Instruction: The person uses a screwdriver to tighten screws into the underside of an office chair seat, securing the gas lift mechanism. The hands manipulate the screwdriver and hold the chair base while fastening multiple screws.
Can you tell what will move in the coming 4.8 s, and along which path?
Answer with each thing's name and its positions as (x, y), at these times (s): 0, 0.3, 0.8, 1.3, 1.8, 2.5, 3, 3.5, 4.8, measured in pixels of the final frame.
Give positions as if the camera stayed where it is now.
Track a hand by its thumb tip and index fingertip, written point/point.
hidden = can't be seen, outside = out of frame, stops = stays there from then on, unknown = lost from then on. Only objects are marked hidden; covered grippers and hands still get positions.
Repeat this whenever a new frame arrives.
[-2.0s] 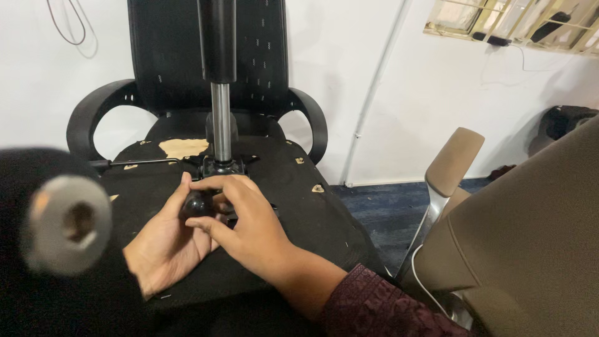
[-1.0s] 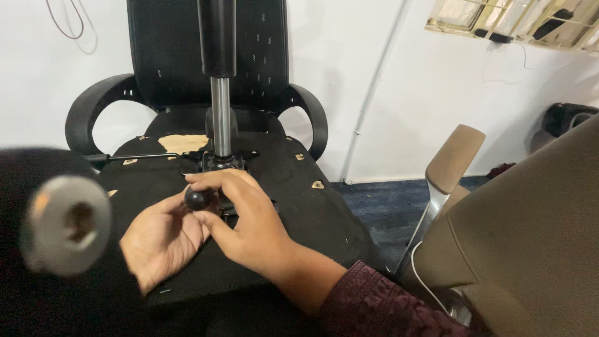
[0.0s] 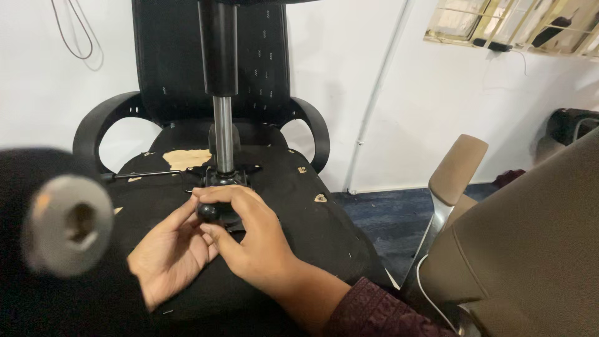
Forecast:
black-handled screwdriver: (207, 213) (208, 216) (202, 213) (200, 221) (192, 223) (202, 216) (197, 216) (193, 217) (185, 230)
right hand: (205, 226)/(202, 197) (203, 233)/(197, 196) (197, 227)/(196, 202) (194, 239)/(192, 211) (204, 233)/(182, 216) (198, 242)/(195, 195) (203, 236)/(193, 197) (194, 238)/(189, 205) (190, 247)/(188, 217)

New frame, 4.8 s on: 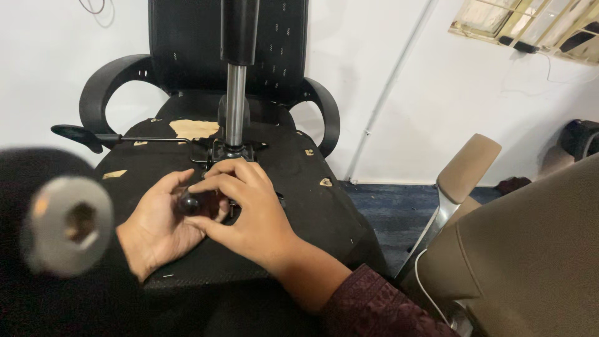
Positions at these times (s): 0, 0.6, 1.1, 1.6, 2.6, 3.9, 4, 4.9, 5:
black-handled screwdriver: (190, 204) (194, 200) (192, 200) (191, 199) (192, 196) (198, 202) (204, 216) (193, 203) (191, 203)
left hand: (189, 172)/(217, 183) (192, 164)/(214, 183) (185, 187)/(197, 166) (171, 211)/(177, 194) (184, 192)/(193, 203) (196, 215)/(194, 215) (195, 209)/(196, 221) (192, 221)/(181, 189) (190, 217)/(179, 187)
right hand: (195, 221)/(195, 190) (193, 214)/(194, 189) (203, 211)/(187, 191) (190, 218)/(188, 190) (207, 210)/(202, 184) (210, 199)/(207, 161) (206, 202)/(215, 162) (212, 217)/(192, 187) (210, 224)/(190, 190)

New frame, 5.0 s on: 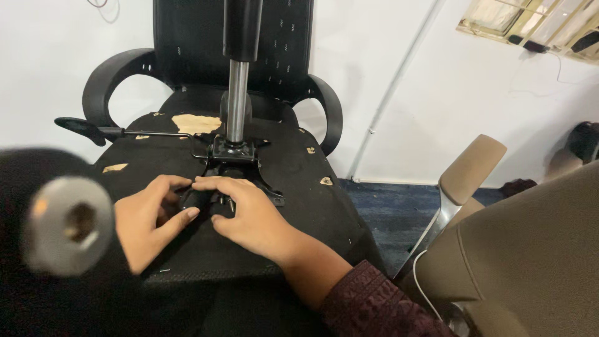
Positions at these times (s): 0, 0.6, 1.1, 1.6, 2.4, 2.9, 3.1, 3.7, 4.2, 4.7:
black-handled screwdriver: (197, 199) (199, 205) (196, 202) (195, 197) (210, 197) (203, 199) (201, 200) (216, 182) (237, 176) (228, 189)
left hand: (196, 213)/(186, 183) (212, 218)/(197, 176) (200, 213)/(189, 180) (193, 204)/(179, 186) (189, 214)/(196, 181) (186, 213)/(195, 179) (180, 207)/(188, 175) (173, 202)/(178, 176) (163, 209)/(174, 174) (163, 211)/(173, 176)
right hand: (216, 220)/(197, 186) (207, 232)/(194, 194) (197, 223)/(192, 190) (204, 216)/(212, 185) (213, 214)/(214, 186) (210, 211)/(201, 188) (206, 210)/(200, 191) (204, 193)/(218, 161) (252, 172)/(265, 142) (240, 199)/(244, 162)

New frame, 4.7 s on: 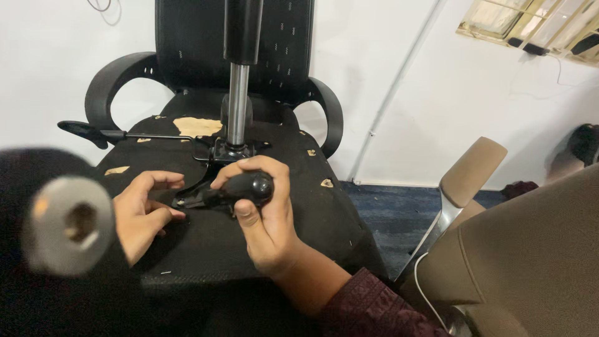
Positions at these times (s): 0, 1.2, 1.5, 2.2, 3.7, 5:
black-handled screwdriver: (229, 191) (179, 266) (217, 197) (221, 193) (222, 193) (178, 118)
left hand: (165, 213)/(175, 178) (174, 217)/(181, 178) (167, 215)/(175, 179) (162, 211)/(164, 175) (165, 211)/(169, 177) (188, 187)/(190, 181)
right hand: (242, 201)/(245, 164) (172, 291)/(171, 252) (208, 215)/(215, 195) (213, 200)/(213, 186) (219, 200)/(222, 181) (165, 140)/(178, 122)

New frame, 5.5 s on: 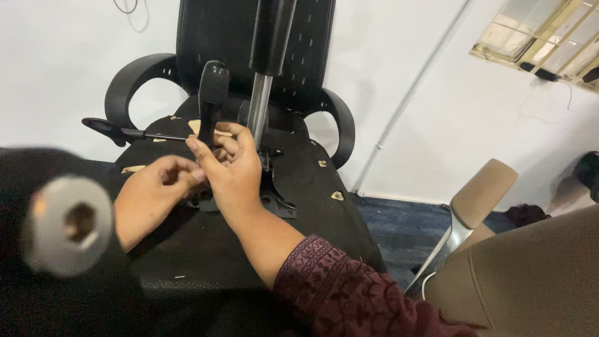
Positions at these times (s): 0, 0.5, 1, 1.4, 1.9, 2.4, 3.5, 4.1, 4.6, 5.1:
black-handled screwdriver: (209, 124) (201, 127) (201, 127) (208, 127) (194, 125) (192, 125) (193, 125) (198, 127) (195, 126) (194, 124)
left hand: (196, 175)/(196, 176) (184, 150)/(196, 136) (162, 134)/(183, 124) (186, 133)/(209, 131) (199, 138)/(205, 133) (195, 142)/(199, 140) (188, 125)/(224, 138) (189, 132)/(217, 139) (180, 131)/(205, 138) (189, 128)/(203, 138)
right hand: (195, 144)/(214, 128) (210, 140)/(193, 131) (207, 138)/(188, 140) (222, 139)/(198, 148) (207, 144)/(194, 143) (203, 147)/(186, 152) (203, 150)/(192, 152) (204, 150)/(194, 144) (204, 148)/(189, 150) (205, 147)/(186, 157)

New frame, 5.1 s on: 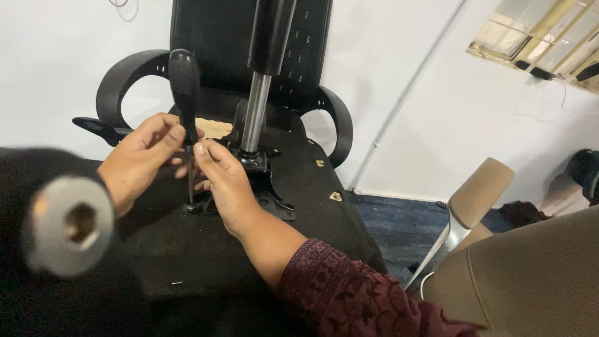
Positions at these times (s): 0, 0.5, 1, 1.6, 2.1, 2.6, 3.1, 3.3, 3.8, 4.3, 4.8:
black-handled screwdriver: (187, 122) (191, 123) (189, 123) (193, 123) (194, 124) (190, 120) (200, 123) (201, 124) (186, 131) (154, 124) (180, 140)
left hand: (183, 126)/(197, 136) (191, 137)/(196, 135) (180, 131)/(199, 136) (192, 125)/(210, 135) (192, 137)/(198, 141) (190, 137)/(197, 139) (172, 134)/(192, 135) (193, 139)/(204, 141) (177, 128)/(193, 129) (138, 113)/(161, 108) (167, 123)/(193, 126)
right hand: (199, 146)/(179, 156) (201, 147)/(179, 157) (202, 147)/(180, 154) (203, 145)/(182, 153) (205, 142)/(181, 157) (202, 144)/(179, 155) (209, 141)/(184, 152) (214, 140)/(187, 153) (205, 142)/(183, 153) (180, 211)/(191, 200) (186, 210)/(186, 197)

